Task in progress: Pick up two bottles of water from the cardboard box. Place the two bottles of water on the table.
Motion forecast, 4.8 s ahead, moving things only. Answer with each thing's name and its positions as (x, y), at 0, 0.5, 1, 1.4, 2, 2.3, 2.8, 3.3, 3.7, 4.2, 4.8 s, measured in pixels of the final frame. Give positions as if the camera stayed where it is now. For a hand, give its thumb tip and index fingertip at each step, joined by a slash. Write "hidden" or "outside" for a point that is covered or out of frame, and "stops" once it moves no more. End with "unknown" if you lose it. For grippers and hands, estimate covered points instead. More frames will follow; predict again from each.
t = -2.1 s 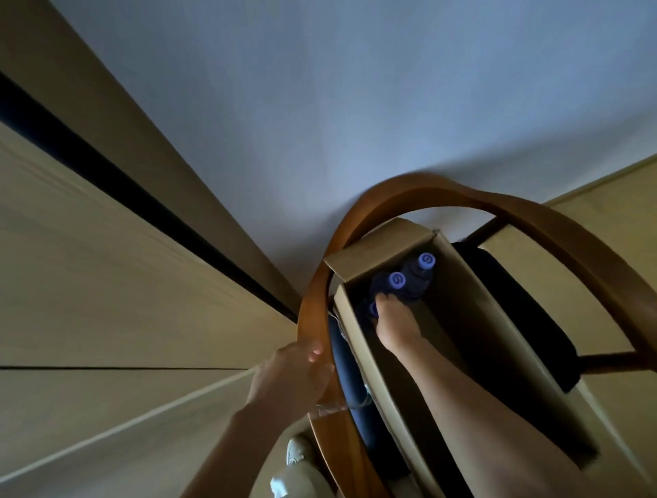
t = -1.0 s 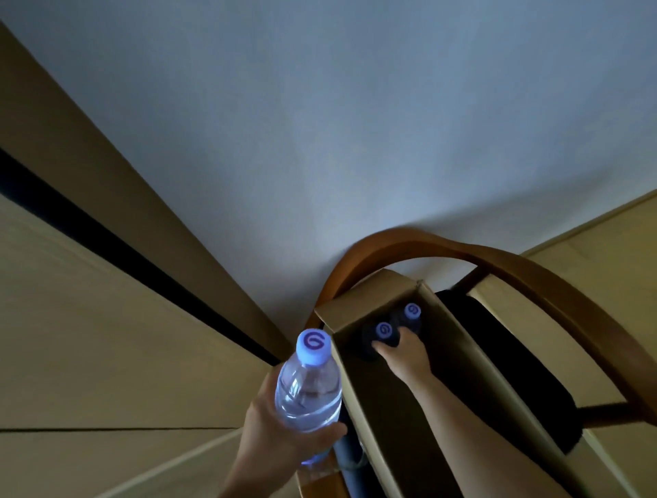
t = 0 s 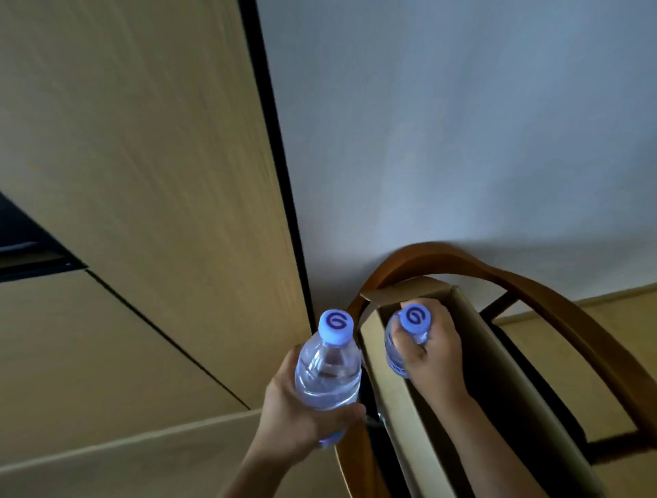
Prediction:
clear water bottle with blue cap: (328, 378) outside outside hidden hidden hidden hidden hidden hidden hidden hidden
clear water bottle with blue cap: (407, 341) outside outside outside hidden hidden hidden hidden hidden hidden hidden
left hand: (357, 419)/(334, 357) outside outside unknown
right hand: (394, 318)/(399, 310) outside unknown

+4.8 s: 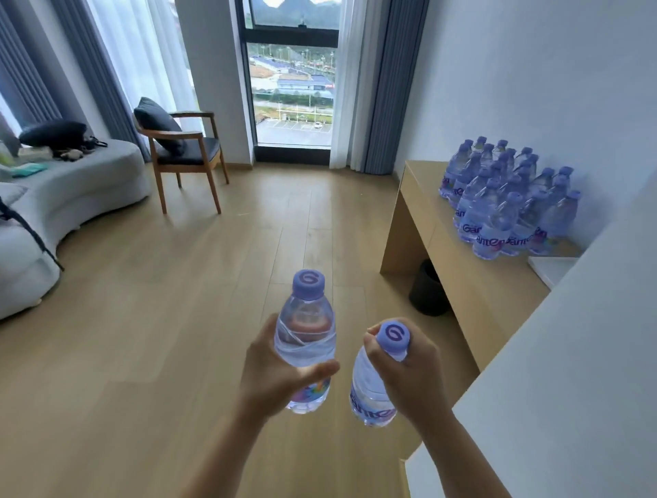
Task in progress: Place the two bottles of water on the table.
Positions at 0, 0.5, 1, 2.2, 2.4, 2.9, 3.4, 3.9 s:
clear water bottle with blue cap: (306, 342) (326, 218) (349, 160) (449, 136) (463, 141) (468, 149) (454, 110) hidden
clear water bottle with blue cap: (378, 377) (365, 218) (380, 159) (446, 138) (449, 137) (451, 121) (439, 124) hidden
left hand: (334, 369)/(310, 324) (341, 218)/(330, 204) (359, 158)/(352, 146) (447, 140)/(454, 135) (459, 148)/(467, 141) (463, 154)/(475, 153) (468, 115)/(475, 106) (385, 161)/(392, 164)
right hand: (367, 337)/(375, 340) (362, 197)/(365, 204) (377, 149)/(380, 150) (450, 140)/(454, 144) (454, 143)/(457, 142) (457, 126)/(463, 132) (438, 139)/(441, 139) (357, 173)/(360, 181)

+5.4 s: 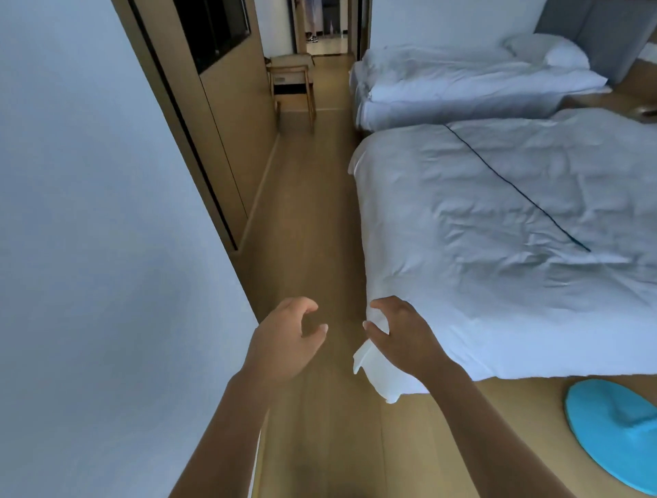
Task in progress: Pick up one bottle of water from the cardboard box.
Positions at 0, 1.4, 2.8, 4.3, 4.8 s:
left hand: (326, 320)/(317, 301) (311, 106)/(308, 105) (308, 51)/(305, 51) (291, 35)/(288, 35) (280, 42)/(277, 43)
right hand: (365, 315)/(368, 296) (331, 104)/(333, 103) (324, 52)/(325, 53) (300, 33)/(299, 33) (282, 49)/(283, 51)

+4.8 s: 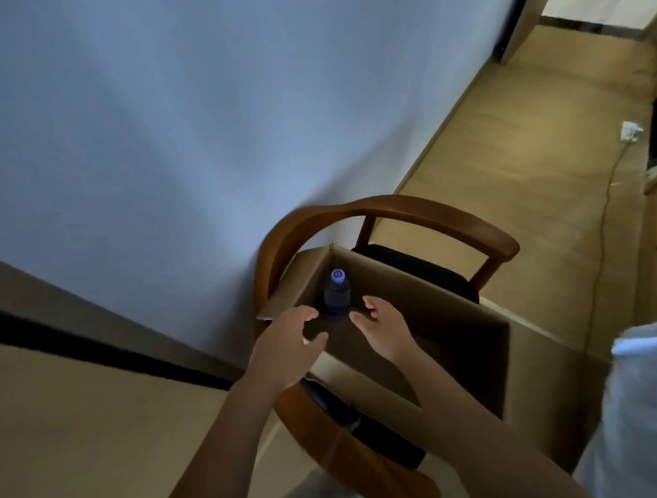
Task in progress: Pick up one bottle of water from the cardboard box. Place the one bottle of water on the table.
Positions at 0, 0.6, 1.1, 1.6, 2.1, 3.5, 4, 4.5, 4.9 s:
clear water bottle with blue cap: (337, 295) (334, 289) (355, 298) (412, 467) hidden hidden hidden hidden hidden
left hand: (327, 328)/(319, 305) (321, 302)/(318, 285) (347, 321)/(342, 301) (404, 488)/(343, 418) outside unknown
right hand: (349, 312)/(363, 293) (326, 288)/(337, 276) (353, 291)/(361, 282) (390, 465)/(399, 418) unknown

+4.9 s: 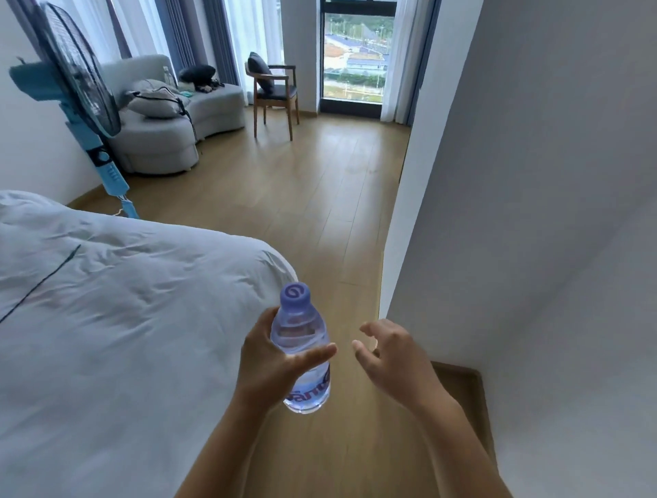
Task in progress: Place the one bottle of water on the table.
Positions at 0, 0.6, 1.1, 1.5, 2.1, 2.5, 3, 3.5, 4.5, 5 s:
clear water bottle with blue cap: (301, 349) (303, 162) (312, 119) (336, 88) (343, 66) (354, 63) (388, 51) (409, 45) (439, 37) (460, 48)
left hand: (341, 349)/(307, 315) (321, 179)/(307, 170) (326, 138)/(316, 134) (343, 104)/(336, 100) (349, 80)/(347, 81) (359, 75)/(358, 77) (391, 63)/(393, 62) (407, 57)/(415, 67) (431, 62)/(440, 63) (456, 76)/(459, 75)
right hand: (352, 336)/(357, 322) (336, 194)/(342, 193) (339, 151)/(344, 152) (354, 113)/(357, 114) (354, 84)/(355, 88) (363, 70)/(363, 72) (388, 55)/(388, 58) (418, 47)/(419, 58) (448, 44)/(452, 45) (462, 52)/(470, 53)

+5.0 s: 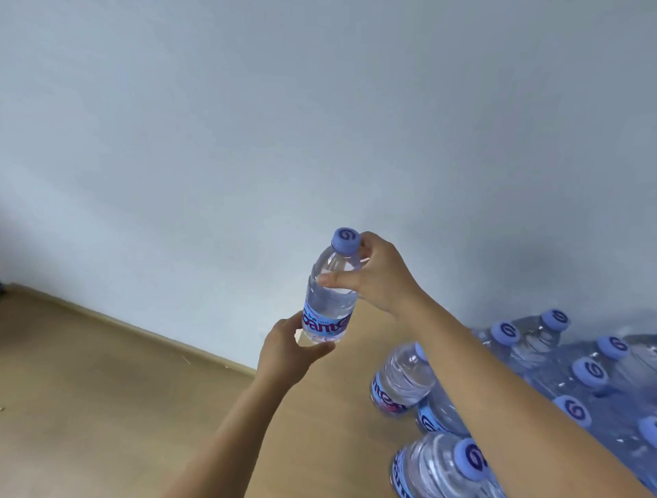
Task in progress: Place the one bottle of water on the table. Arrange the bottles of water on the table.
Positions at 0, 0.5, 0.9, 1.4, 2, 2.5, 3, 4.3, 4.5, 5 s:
clear water bottle with blue cap: (402, 378) (402, 378) (402, 378) (399, 377) (392, 298) (352, 303) (333, 302) (348, 310) stops
clear water bottle with blue cap: (436, 467) (436, 467) (436, 467) (436, 467) (436, 467) (436, 467) (436, 467) (418, 461) (415, 451) (379, 359)
clear water bottle with blue cap: (333, 290) (338, 278) (343, 271) (346, 263) stops
left hand: (331, 340)/(319, 319) (338, 312)/(328, 300) (341, 307)/(328, 298) (363, 389)/(346, 347) (391, 364)/(369, 331) (356, 360)/(335, 328) (338, 345)/(326, 321) outside/(398, 431) outside/(395, 433) (390, 465)/(362, 404)
right hand: (315, 275)/(339, 253) (326, 270)/(345, 251) (333, 263)/(346, 249) (384, 353)/(422, 357) (385, 273)/(396, 260) (343, 288)/(348, 281) (321, 296)/(337, 283) (415, 460)/(439, 409) (425, 425)/(446, 423) (401, 335)/(416, 321)

